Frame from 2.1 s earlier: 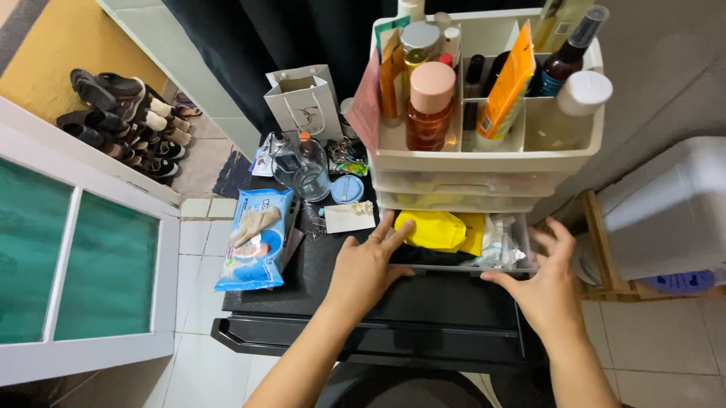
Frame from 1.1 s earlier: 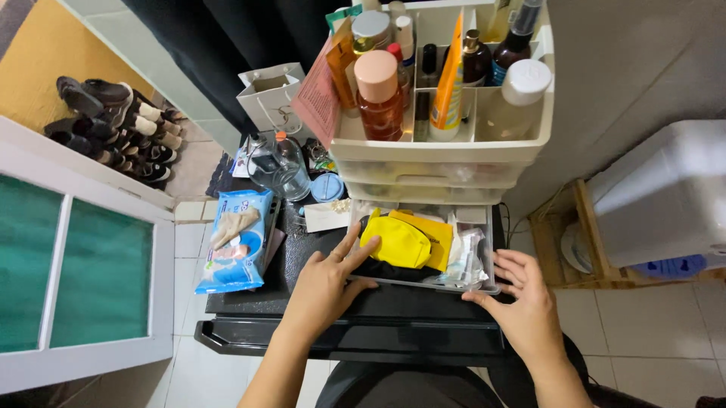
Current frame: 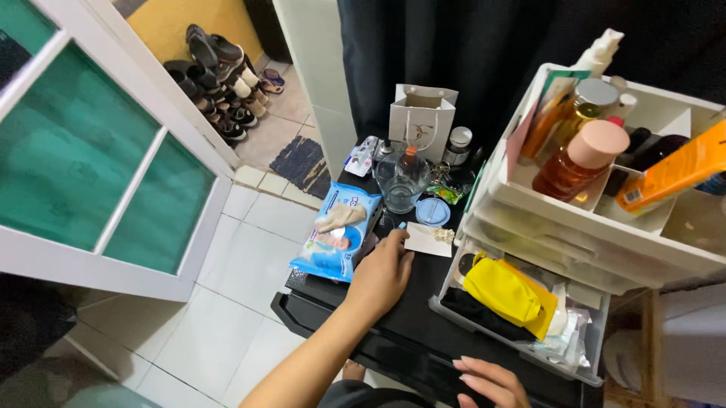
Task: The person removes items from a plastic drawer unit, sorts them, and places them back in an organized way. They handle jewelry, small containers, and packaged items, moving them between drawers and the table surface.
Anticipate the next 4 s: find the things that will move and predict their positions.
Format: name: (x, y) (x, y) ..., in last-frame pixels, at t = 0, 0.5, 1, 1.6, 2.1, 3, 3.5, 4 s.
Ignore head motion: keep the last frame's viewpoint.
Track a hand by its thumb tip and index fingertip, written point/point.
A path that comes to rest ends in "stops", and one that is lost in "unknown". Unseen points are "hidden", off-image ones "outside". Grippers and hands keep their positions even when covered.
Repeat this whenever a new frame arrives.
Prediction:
white jewelry card: (429, 239) (429, 239) (414, 240) (399, 250) (396, 243) (403, 240) (422, 246) (430, 276)
dark beaded bracelet: (394, 238) (394, 238) (394, 238) hidden hidden hidden hidden (403, 268)
left hand: (411, 259)/(406, 241) (389, 278)/(395, 272) (314, 260)/(326, 256) (282, 236)/(315, 229) (283, 251)/(312, 239) (304, 226)/(313, 216) (312, 222)/(320, 212) (322, 217)/(335, 212)
right hand: (460, 394)/(467, 379) (429, 274)/(434, 246) (386, 257)/(422, 223) (378, 258)/(408, 228) (376, 244)/(407, 224) (404, 257)/(409, 246) (397, 255)/(416, 247) (410, 261)/(406, 246)

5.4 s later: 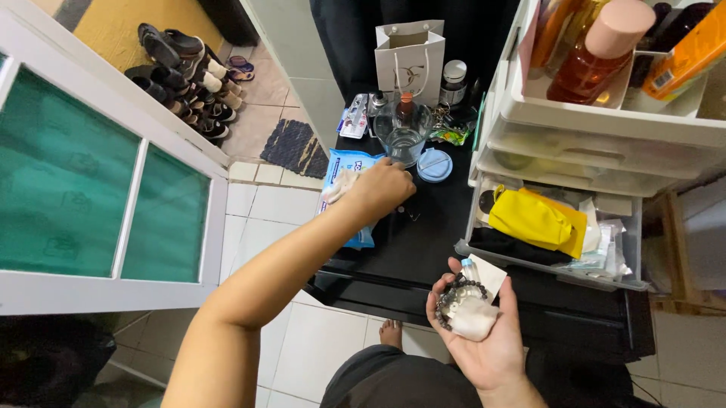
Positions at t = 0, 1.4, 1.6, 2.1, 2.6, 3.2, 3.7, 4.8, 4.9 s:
white jewelry card: (484, 279) (524, 269) (525, 268) (533, 258) (552, 264) (554, 263) (543, 268) (313, 280) (273, 275)
dark beaded bracelet: (459, 304) (504, 293) (505, 295) hidden hidden hidden hidden hidden hidden
crumpled tissue: (473, 320) (514, 322) (517, 319) (523, 325) (529, 331) (532, 330) (529, 340) (326, 346) (282, 341)
round blue powder puff: (434, 165) (434, 165) (440, 182) (536, 288) (539, 297) (540, 295) (532, 303) (319, 312) (280, 308)
small metal pin: (411, 216) (411, 216) (411, 216) (411, 216) (411, 216) (414, 214) (417, 212) (260, 320) (214, 321)
left hand: (401, 190)/(401, 194) (447, 200)/(451, 172) (451, 206)/(445, 179) (543, 316)/(536, 277) (408, 200)/(408, 194) (413, 212)/(410, 212) (417, 205)/(417, 208) (253, 327)/(247, 317) (207, 330)/(202, 319)
right hand: (503, 274)/(453, 261) (551, 270)/(495, 248) (556, 269)/(497, 248) (569, 272)/(511, 246) (586, 272)/(530, 242) (587, 270)/(530, 244) (575, 275)/(518, 248) (322, 274)/(295, 272) (283, 272)/(259, 269)

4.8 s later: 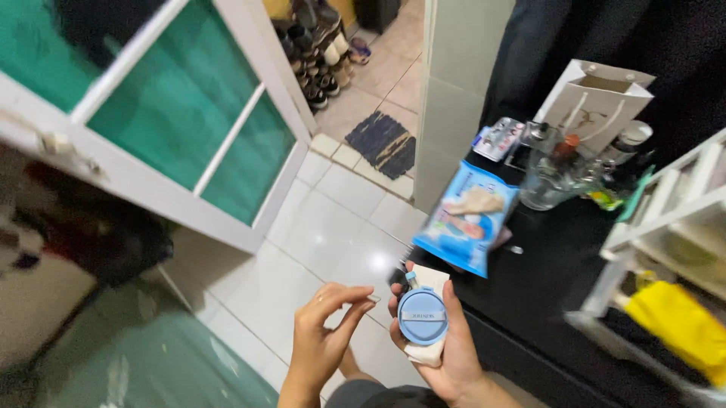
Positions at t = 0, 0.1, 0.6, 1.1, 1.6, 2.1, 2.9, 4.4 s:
white jewelry card: (431, 282) (393, 260) (358, 173) (398, 114) (380, 19) outside outside (602, 120)
crumpled tissue: (424, 354) (381, 328) (324, 213) (358, 133) (352, 33) outside outside hidden
round blue powder puff: (422, 316) (383, 294) (340, 194) (376, 124) (365, 29) outside outside (602, 108)
small metal pin: (373, 299) (319, 275) (269, 157) (350, 23) outside outside hidden hidden
left hand: (371, 304)/(370, 292) (324, 285)/(324, 273) (280, 174)/(286, 166) (354, 47)/(363, 44) outside outside outside (628, 26)/(622, 36)
right hand: (447, 282)/(410, 266) (407, 262)/(375, 248) (361, 170)/(351, 160) (404, 109)/(397, 98) (385, 11)/(379, 10) outside outside (590, 130)/(592, 121)

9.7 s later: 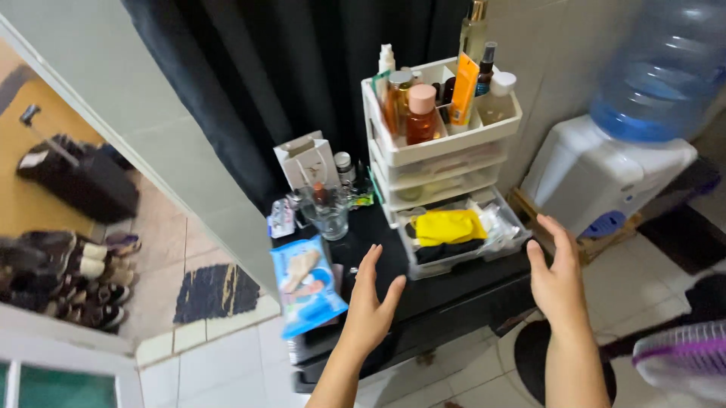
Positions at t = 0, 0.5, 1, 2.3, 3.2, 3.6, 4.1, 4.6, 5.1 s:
yellow face masks: (449, 228) (449, 228) (459, 218) (470, 195) (420, 276) (463, 229) stops
pink and white packaged item: hidden hidden hidden hidden (440, 214) (473, 259) (388, 269) (383, 266) (405, 262)
black face mask: (446, 252) (446, 252) (446, 252) (446, 252) (446, 252) (446, 252) (446, 252) (446, 250) (457, 239)
folded white envelope: hidden hidden hidden hidden hidden hidden (441, 223) (441, 223) (448, 209)
left hand: (399, 282)/(379, 249) (435, 257)/(419, 240) (441, 236)/(440, 221) (451, 225)/(447, 197) (399, 324)/(393, 299) (433, 285)/(418, 264) (386, 299)/(363, 295) (397, 297)/(380, 291) (405, 282)/(399, 272)
right hand: (533, 244)/(538, 218) (527, 239)/(524, 214) (543, 235)/(545, 211) (488, 216)/(473, 173) (473, 219)/(455, 214) (497, 268)/(487, 263) (498, 206)/(487, 200) (466, 248)/(439, 221) (473, 222)/(465, 212)

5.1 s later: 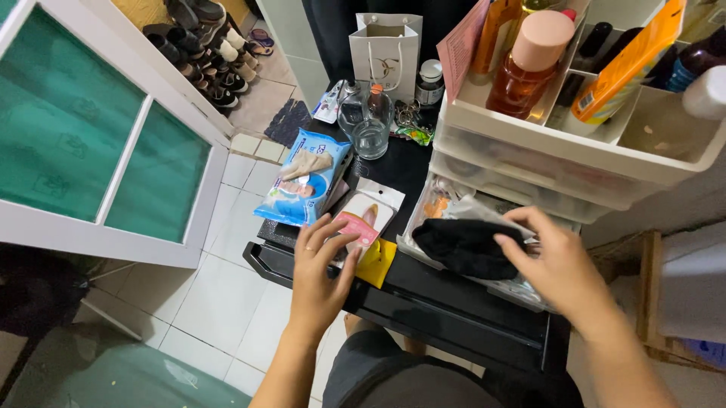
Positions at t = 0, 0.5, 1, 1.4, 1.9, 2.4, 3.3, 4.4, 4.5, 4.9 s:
black face mask: (468, 247) (500, 252) (445, 219) (412, 245) (413, 247) (358, 242) (303, 268) stops
folded white envelope: (476, 212) (522, 202) (555, 235) (541, 248) (555, 260) (527, 261) (427, 293) (417, 280) (416, 284) (413, 286)
left hand: (357, 249)/(359, 236) (463, 244)/(459, 202) (395, 196)/(430, 169) (381, 184)/(394, 179) (395, 261)/(405, 221) (346, 276)/(372, 231) (413, 291)/(419, 278) (345, 258)/(353, 259) (343, 262)/(351, 259) (338, 264)/(347, 261)
right hand: (500, 244)/(504, 227) (528, 233)/(540, 220) (542, 247)/(561, 218) (529, 258)/(553, 231) (520, 267)/(546, 247) (481, 268)/(536, 244) (435, 313)/(445, 290) (482, 281)/(512, 248) (462, 303)/(487, 275) (455, 301)/(454, 313)

